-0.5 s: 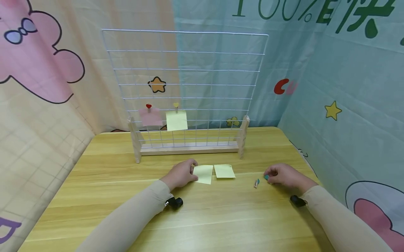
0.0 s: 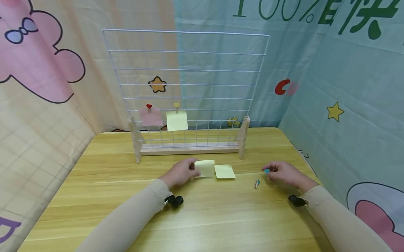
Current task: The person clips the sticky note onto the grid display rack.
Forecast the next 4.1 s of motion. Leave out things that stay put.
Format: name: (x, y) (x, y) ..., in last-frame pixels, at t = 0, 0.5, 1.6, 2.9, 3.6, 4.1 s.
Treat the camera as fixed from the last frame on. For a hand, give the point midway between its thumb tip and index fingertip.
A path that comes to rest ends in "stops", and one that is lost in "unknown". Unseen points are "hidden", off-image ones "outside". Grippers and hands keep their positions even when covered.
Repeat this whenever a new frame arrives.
pale yellow sticky note: (205, 169) (207, 164) (207, 142) (204, 127) (203, 119) (202, 120)
mini clothespin with blue heart: (267, 172) (259, 167) (243, 150) (226, 121) (212, 109) (207, 109)
left hand: (199, 171) (200, 163) (199, 143) (196, 124) (195, 117) (194, 116)
right hand: (263, 174) (256, 167) (243, 150) (227, 121) (211, 108) (206, 107)

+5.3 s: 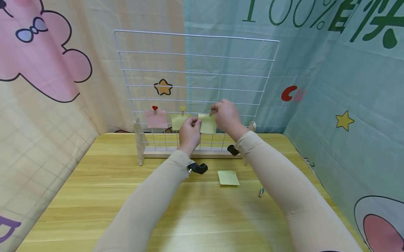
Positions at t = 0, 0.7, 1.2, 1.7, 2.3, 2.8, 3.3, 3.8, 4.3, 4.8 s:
left hand: (199, 120) (199, 119) (199, 119) (199, 119) (198, 121) (197, 136) (209, 155) (218, 167) (219, 170) (220, 172)
right hand: (211, 110) (209, 108) (209, 109) (209, 107) (209, 109) (232, 130) (258, 160) (258, 185) (258, 192) (258, 192)

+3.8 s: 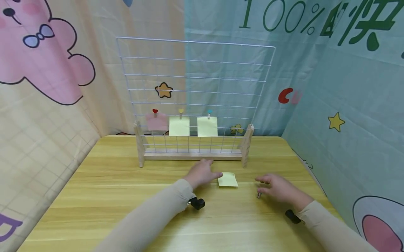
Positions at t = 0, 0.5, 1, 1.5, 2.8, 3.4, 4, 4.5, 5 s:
pale yellow sticky note: (227, 180) (227, 180) (227, 180) (227, 181) (227, 181) (228, 183) (228, 174) (232, 162) (231, 152)
mini clothespin with green heart: (259, 195) (259, 195) (260, 192) (260, 193) (258, 190) (258, 184) (259, 173) (258, 157) (253, 142)
left hand: (217, 168) (218, 172) (219, 174) (220, 177) (221, 180) (221, 176) (225, 169) (226, 156) (225, 139)
right hand: (255, 187) (255, 193) (255, 193) (258, 194) (259, 193) (259, 186) (260, 177) (261, 160) (256, 145)

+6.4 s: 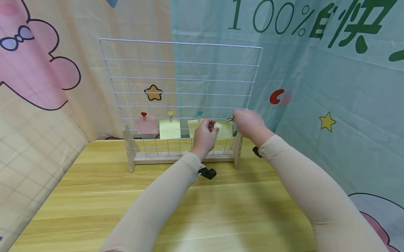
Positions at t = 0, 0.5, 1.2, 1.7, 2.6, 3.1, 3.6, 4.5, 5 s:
right hand: (235, 122) (236, 121) (231, 119) (232, 119) (230, 118) (229, 117) stops

